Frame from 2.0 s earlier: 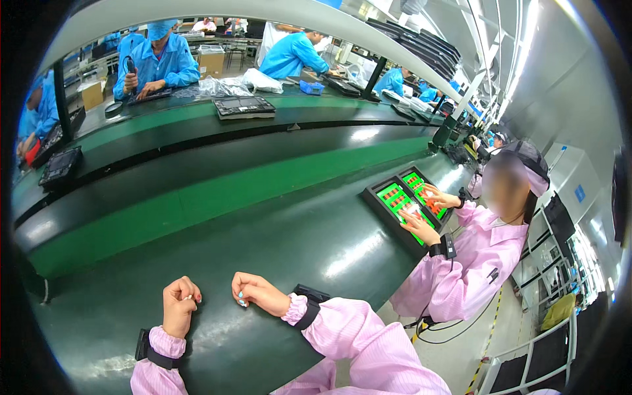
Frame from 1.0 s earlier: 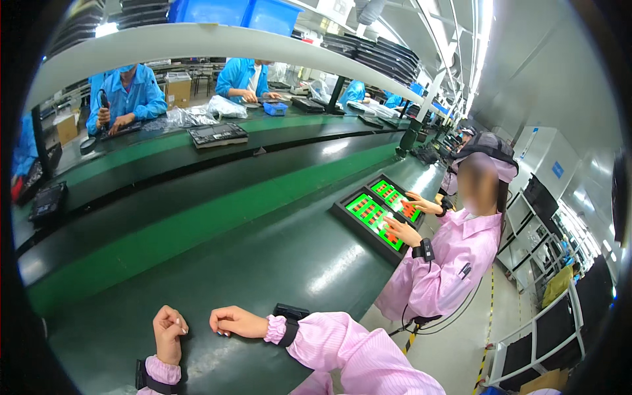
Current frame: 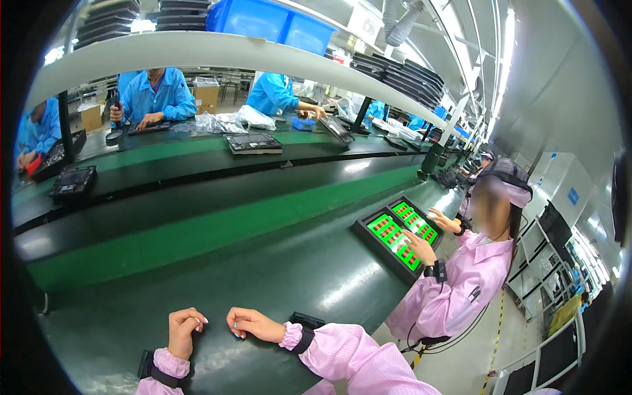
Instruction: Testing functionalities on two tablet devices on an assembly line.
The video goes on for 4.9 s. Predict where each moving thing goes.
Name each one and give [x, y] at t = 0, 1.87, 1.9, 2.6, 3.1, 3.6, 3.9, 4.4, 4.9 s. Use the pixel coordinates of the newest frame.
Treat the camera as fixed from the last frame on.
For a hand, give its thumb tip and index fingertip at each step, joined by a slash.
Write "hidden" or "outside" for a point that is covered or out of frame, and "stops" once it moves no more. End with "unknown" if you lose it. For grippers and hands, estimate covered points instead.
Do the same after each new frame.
left hand: [197, 322]/[205, 324] [200, 319]/[205, 321] [200, 319]/[205, 322] [193, 319]/[200, 323] [190, 321]/[198, 327] [194, 322]/[198, 328] [194, 323]/[198, 328] [187, 319]/[198, 324] [184, 319]/[196, 325]

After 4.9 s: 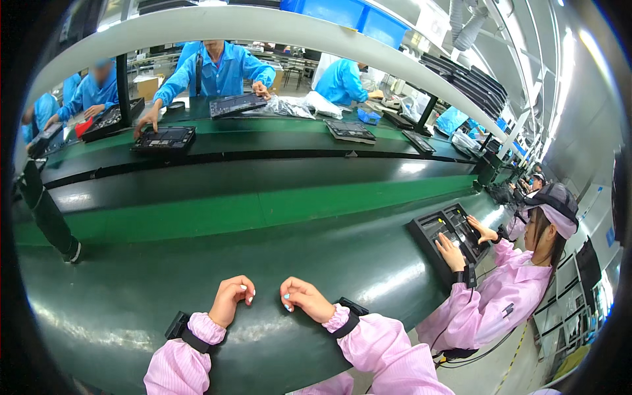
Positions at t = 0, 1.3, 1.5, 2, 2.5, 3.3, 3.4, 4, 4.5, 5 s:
left hand: [242, 288]/[252, 295] [256, 305]/[244, 301] [254, 305]/[247, 300] [253, 305]/[249, 300] [255, 299]/[241, 298] [241, 302]/[239, 302] [237, 300]/[235, 300] [228, 297]/[225, 298] [226, 275]/[223, 299] [245, 298]/[227, 300]
right hand: [286, 295]/[284, 297] [298, 301]/[308, 293] [298, 299]/[303, 292] [298, 281]/[295, 289] [293, 298]/[308, 293] [306, 276]/[297, 283] [306, 274]/[300, 283] [290, 302]/[297, 295] [298, 301]/[297, 297] [301, 289]/[299, 291]

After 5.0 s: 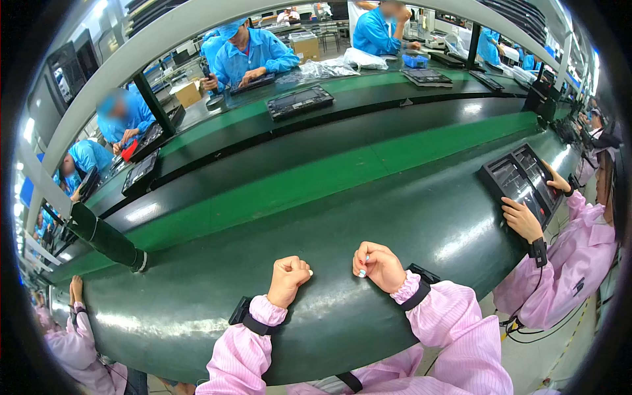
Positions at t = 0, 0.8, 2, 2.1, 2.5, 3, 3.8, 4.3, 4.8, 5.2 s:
black foam tray with two slots: [522, 188] [522, 188] [522, 188] [522, 188] [465, 207] [354, 290] [310, 311] [313, 313] [287, 317] [273, 317]
black tablet: [516, 191] [516, 191] [516, 191] [516, 191] [452, 215] [331, 298] [281, 319] [286, 318] [261, 322] [225, 326]
black tablet: [537, 177] [537, 177] [537, 177] [537, 177] [493, 190] [402, 280] [359, 296] [367, 295] [343, 304] [285, 316]
left hand: [310, 273]/[291, 278] [305, 270]/[306, 271] [320, 279]/[324, 279] [319, 278]/[321, 280] [314, 280]/[319, 281] [280, 309]/[272, 286] [267, 354]/[252, 324] [259, 351]/[253, 325] [234, 352]/[235, 327] [214, 352]/[207, 322]
right hand: [367, 259]/[365, 262] [371, 258]/[369, 259] [368, 265]/[368, 263] [358, 270]/[359, 269] [432, 252]/[444, 241] [304, 356]/[302, 332] [397, 319]/[395, 307] [433, 294]/[441, 279] [434, 304]/[446, 287] [365, 316]/[373, 294]

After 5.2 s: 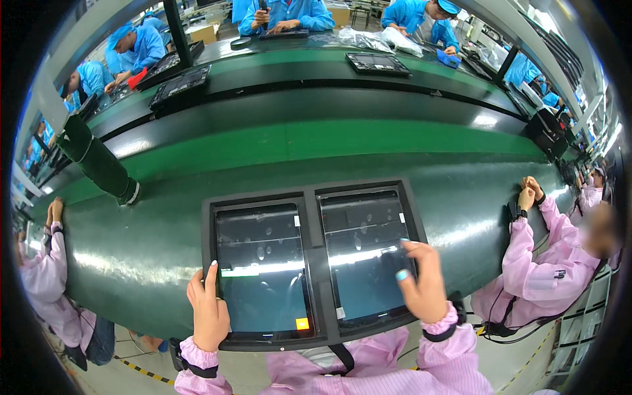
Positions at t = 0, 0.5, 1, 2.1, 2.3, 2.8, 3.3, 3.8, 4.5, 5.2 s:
black tablet: [264, 271] [263, 271] [266, 277] [326, 295] [328, 294] [349, 293] [329, 287] [324, 287] [288, 300] [246, 312]
black tablet: [367, 257] [371, 257] [371, 258] [415, 260] [421, 258] [441, 260] [463, 255] [426, 257] [381, 268] [372, 280]
left hand: [215, 304]/[213, 267] [260, 313]/[268, 288] [307, 308]/[308, 301] [321, 320]/[295, 312] [319, 316]/[295, 312] [305, 307]/[299, 306] [269, 309]/[274, 303] [260, 297]/[265, 290] [243, 286]/[247, 279] [243, 236]/[242, 226]
right hand: [398, 275]/[409, 254] [416, 278]/[425, 263] [395, 277]/[414, 263] [409, 262]/[402, 260] [409, 262]/[402, 263] [411, 267]/[402, 262] [414, 291]/[419, 258] [416, 289]/[416, 260] [422, 280]/[416, 260] [421, 281]/[425, 272]

